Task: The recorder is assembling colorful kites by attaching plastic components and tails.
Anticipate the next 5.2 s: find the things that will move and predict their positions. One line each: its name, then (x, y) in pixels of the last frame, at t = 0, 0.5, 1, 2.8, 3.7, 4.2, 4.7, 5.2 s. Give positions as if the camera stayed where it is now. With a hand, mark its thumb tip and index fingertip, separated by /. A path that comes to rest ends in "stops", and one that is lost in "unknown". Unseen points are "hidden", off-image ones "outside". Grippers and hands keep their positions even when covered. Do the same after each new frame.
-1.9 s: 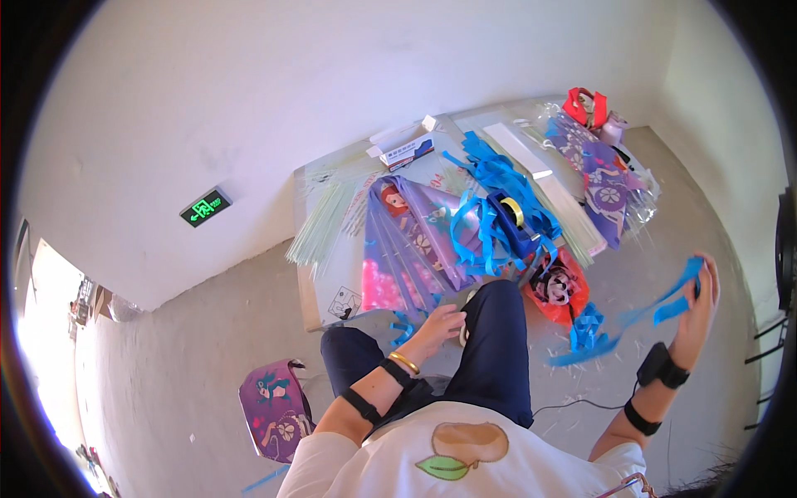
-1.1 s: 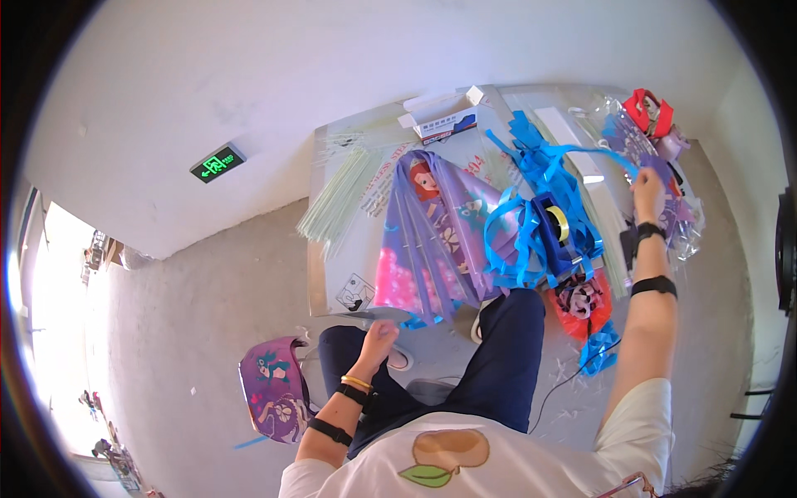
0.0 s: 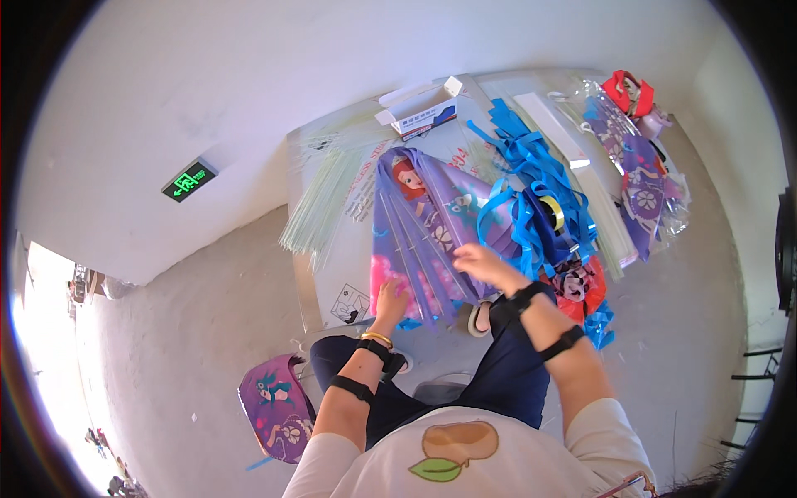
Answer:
purple princess kite sheets with blue tails: (430, 230) (428, 228) (427, 228) (412, 239) (413, 233) (416, 233) (415, 235) (409, 238)
left hand: (407, 290)/(402, 279) (404, 289)/(402, 279) (408, 296)/(405, 278) (310, 278)/(310, 271) (377, 300)/(366, 278) (370, 302)/(361, 280) (390, 321)/(392, 321) (375, 312)/(382, 312)
right hand: (454, 262)/(454, 255) (439, 275)/(449, 260) (433, 249)/(424, 235) (329, 296)/(324, 305) (425, 299)/(442, 270) (510, 183)/(521, 160) (468, 257)/(476, 224) (457, 268)/(467, 231)

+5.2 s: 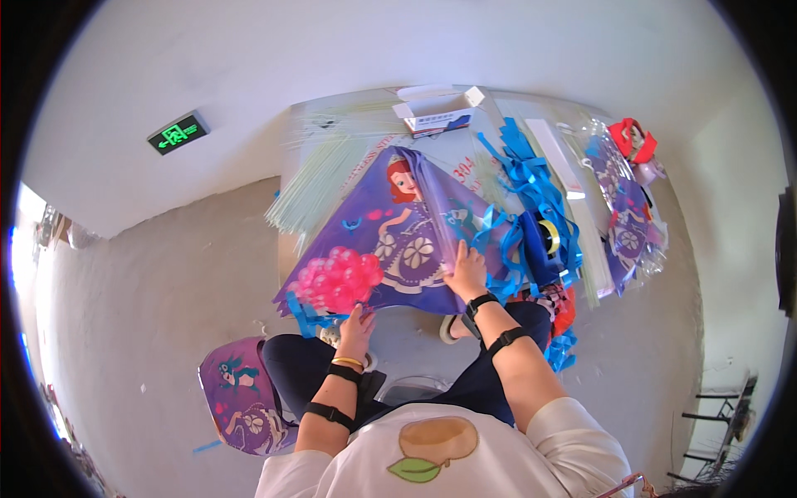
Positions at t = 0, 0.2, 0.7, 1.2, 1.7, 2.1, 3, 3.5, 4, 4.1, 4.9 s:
left hand: (357, 305)/(362, 306) (366, 303)/(372, 307) (365, 305)/(367, 307) (385, 298)/(390, 304) (384, 287)/(395, 302) (342, 282)/(347, 295) (331, 329)/(330, 331) (347, 358)/(335, 359) (429, 294)/(421, 293) (436, 293)/(428, 294) (528, 314)/(514, 315)
right hand: (446, 274)/(464, 240) (458, 267)/(469, 242) (465, 267)/(475, 250) (480, 261)/(487, 249) (466, 276)/(462, 264) (506, 241)/(503, 229) (591, 304)/(593, 293) (587, 410)/(585, 412) (601, 416)/(594, 419) (607, 414)/(600, 417) (662, 334)/(658, 338)

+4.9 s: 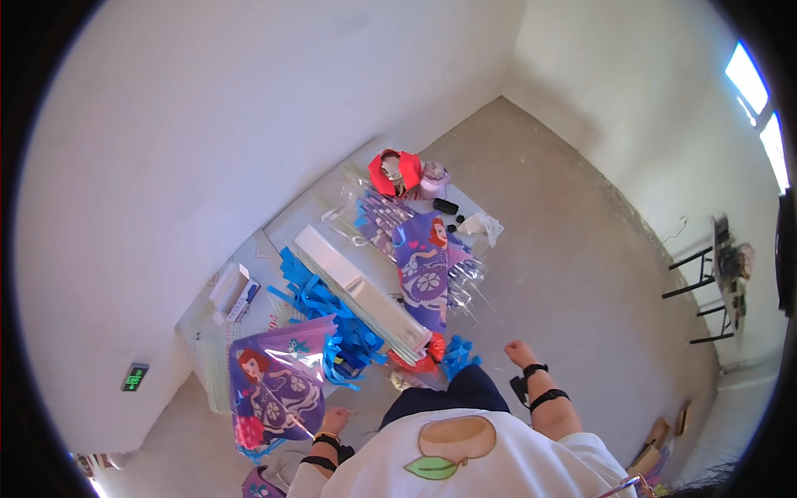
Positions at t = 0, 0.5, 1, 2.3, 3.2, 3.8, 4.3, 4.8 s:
left hand: (348, 407)/(346, 407) (383, 417)/(387, 421) (415, 411)/(418, 416) (456, 404)/(460, 408) (460, 401)/(463, 406) (462, 406)/(466, 410) (473, 413)/(477, 417) (494, 433)/(498, 436)
right hand: (506, 347)/(508, 348) (453, 225)/(454, 223) (409, 203)/(406, 198) (409, 182)/(404, 174) (411, 180)/(405, 169) (413, 196)/(404, 187) (406, 201)/(405, 201) (410, 203)/(406, 201)

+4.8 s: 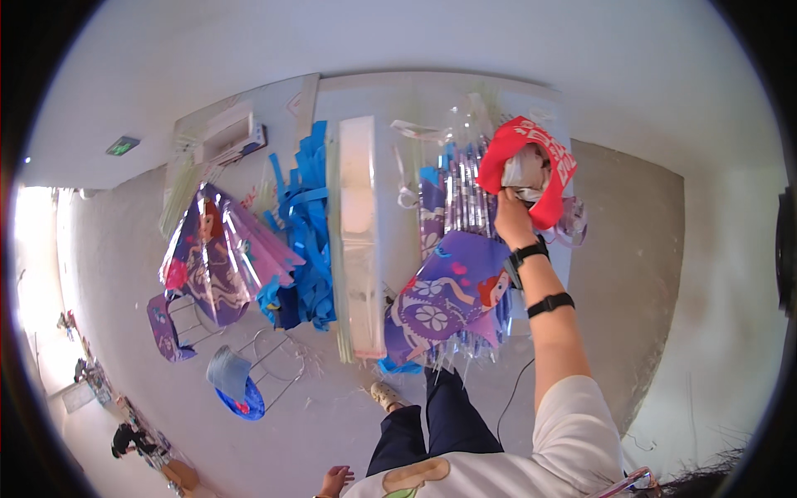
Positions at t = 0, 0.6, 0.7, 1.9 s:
red bag with white lettering: (527, 169) (545, 178) stops
left hand: (347, 465)/(349, 466) (345, 456)/(349, 453) (344, 457)/(348, 454) (354, 482)/(350, 476)
right hand: (509, 206)/(507, 196) (511, 394)/(508, 390) (511, 404)/(508, 400) (514, 394)/(512, 390)

